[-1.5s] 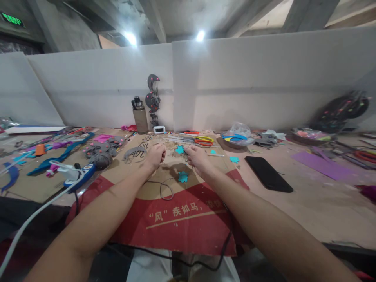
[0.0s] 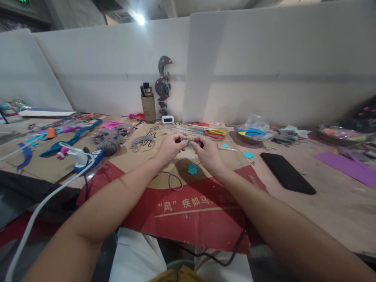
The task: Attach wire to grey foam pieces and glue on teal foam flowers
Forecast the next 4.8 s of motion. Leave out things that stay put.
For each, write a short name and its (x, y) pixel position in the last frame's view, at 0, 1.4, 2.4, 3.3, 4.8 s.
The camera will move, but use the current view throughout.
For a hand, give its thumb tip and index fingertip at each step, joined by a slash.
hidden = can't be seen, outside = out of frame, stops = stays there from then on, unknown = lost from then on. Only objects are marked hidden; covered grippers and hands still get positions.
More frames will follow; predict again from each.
teal foam flower: (189, 142) (190, 143) (179, 130) (172, 126) (173, 129)
blue hot glue gun: hidden hidden (208, 148) (199, 129) (197, 131)
left hand: (189, 141)/(188, 143) (191, 142)/(189, 144) (178, 130)/(177, 130) (172, 125)/(170, 125) (174, 126)/(172, 128)
right hand: (191, 141)/(190, 144) (193, 142)/(191, 143) (207, 147)/(215, 152) (197, 142)/(197, 138) (194, 140)/(193, 131)

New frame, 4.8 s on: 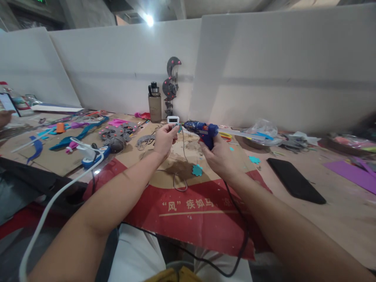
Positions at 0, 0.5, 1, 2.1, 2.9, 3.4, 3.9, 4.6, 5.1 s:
teal foam flower: (180, 128) (183, 129) (191, 134) (197, 141) stops
blue hot glue gun: (204, 132) (211, 129) hidden hidden hidden (205, 148) stops
left hand: (181, 126)/(179, 128) (184, 127)/(180, 129) (191, 134)/(189, 133) (197, 140)/(194, 141) (199, 144)/(198, 141) (190, 130)/(187, 140) (189, 128)/(190, 135) (197, 146)/(197, 145) (195, 142)/(194, 143)

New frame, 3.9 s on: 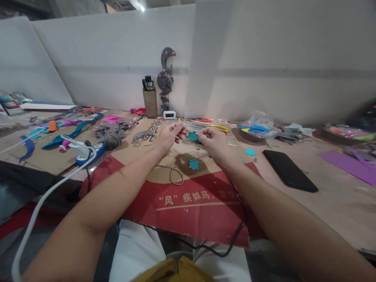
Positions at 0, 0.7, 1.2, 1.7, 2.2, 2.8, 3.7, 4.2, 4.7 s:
teal foam flower: (193, 136) (193, 139) (192, 137) (192, 140) (192, 139) (190, 138) (180, 126) (180, 124) (175, 124)
blue hot glue gun: (200, 143) (200, 143) (200, 143) (200, 143) (200, 143) (200, 143) (200, 143) (207, 142) (206, 119)
left hand: (184, 122)/(185, 130) (193, 140)/(193, 140) (191, 136)/(189, 137) (193, 137)/(193, 136) (191, 138)/(192, 139) (191, 134)/(189, 135) (180, 122)/(177, 123) (179, 123)/(177, 122) (175, 123)/(173, 123)
right hand: (197, 135)/(199, 137) (195, 140)/(195, 140) (193, 138)/(193, 133) (196, 138)/(194, 139) (195, 139)/(195, 135) (194, 137)/(195, 141) (204, 130)/(204, 136) (208, 147)/(209, 149) (201, 134)/(202, 125)

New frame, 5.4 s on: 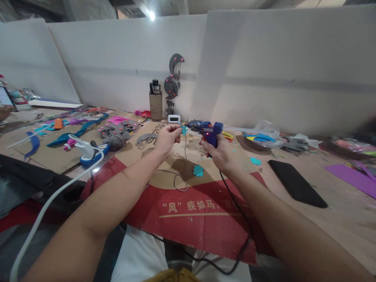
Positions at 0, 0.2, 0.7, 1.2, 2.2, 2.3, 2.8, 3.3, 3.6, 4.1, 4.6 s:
teal foam flower: (184, 130) (184, 130) (184, 131) (184, 131) (184, 131) (184, 131) (184, 130) (189, 133) (194, 138) (197, 141) (197, 141)
blue hot glue gun: (209, 131) (208, 131) (208, 131) (208, 131) (210, 132) (210, 132) (212, 131) (213, 146) (207, 147) hidden hidden
left hand: (183, 129)/(181, 129) (183, 129)/(181, 129) (184, 129)/(182, 129) (184, 129)/(182, 129) (183, 129)/(182, 129) (183, 129)/(182, 129) (183, 129)/(181, 128) (188, 133)/(185, 132) (193, 136)/(191, 134) (195, 141)/(196, 141) (196, 141)/(198, 141)

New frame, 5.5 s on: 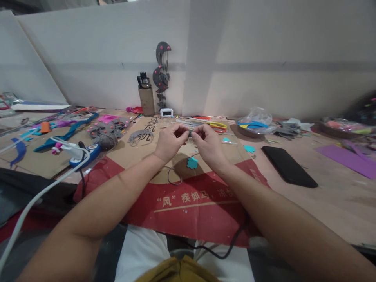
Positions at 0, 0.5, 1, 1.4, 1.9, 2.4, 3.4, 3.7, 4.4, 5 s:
teal foam flower: (190, 133) (190, 133) (190, 134) (190, 135) (190, 136) (191, 136) (176, 121) (170, 117) (171, 120) (172, 125)
left hand: (190, 132)/(190, 133) (191, 131)/(189, 134) (191, 132)/(189, 133) (191, 132)/(189, 133) (191, 132)/(188, 133) (192, 132)/(190, 135) (173, 119)/(171, 121) (168, 115)/(165, 119) (168, 117)/(166, 121) (169, 121)/(167, 126)
right hand: (192, 133)/(194, 134) (192, 131)/(194, 136) (192, 132)/(194, 137) (192, 132)/(194, 137) (191, 132)/(193, 134) (192, 133)/(195, 137) (174, 151)/(171, 154) (179, 143)/(176, 148) (209, 147)/(209, 146) (210, 145)/(209, 145)

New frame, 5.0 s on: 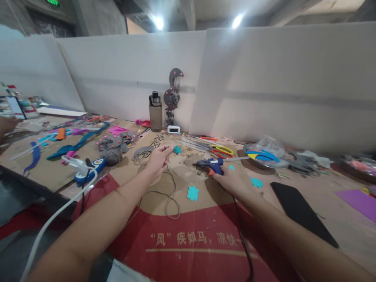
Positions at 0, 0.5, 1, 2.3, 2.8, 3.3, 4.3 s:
teal foam flower: (177, 150) (179, 154) (179, 155) (183, 158) stops
blue hot glue gun: (212, 165) (205, 158) (199, 165) (202, 168) stops
left hand: (175, 147)/(173, 150) (178, 150)/(175, 153) (179, 151)/(177, 154) (183, 154)/(181, 157) stops
right hand: (215, 174)/(214, 174) (198, 169)/(196, 165) (194, 172)/(193, 168) (198, 176)/(196, 169) stops

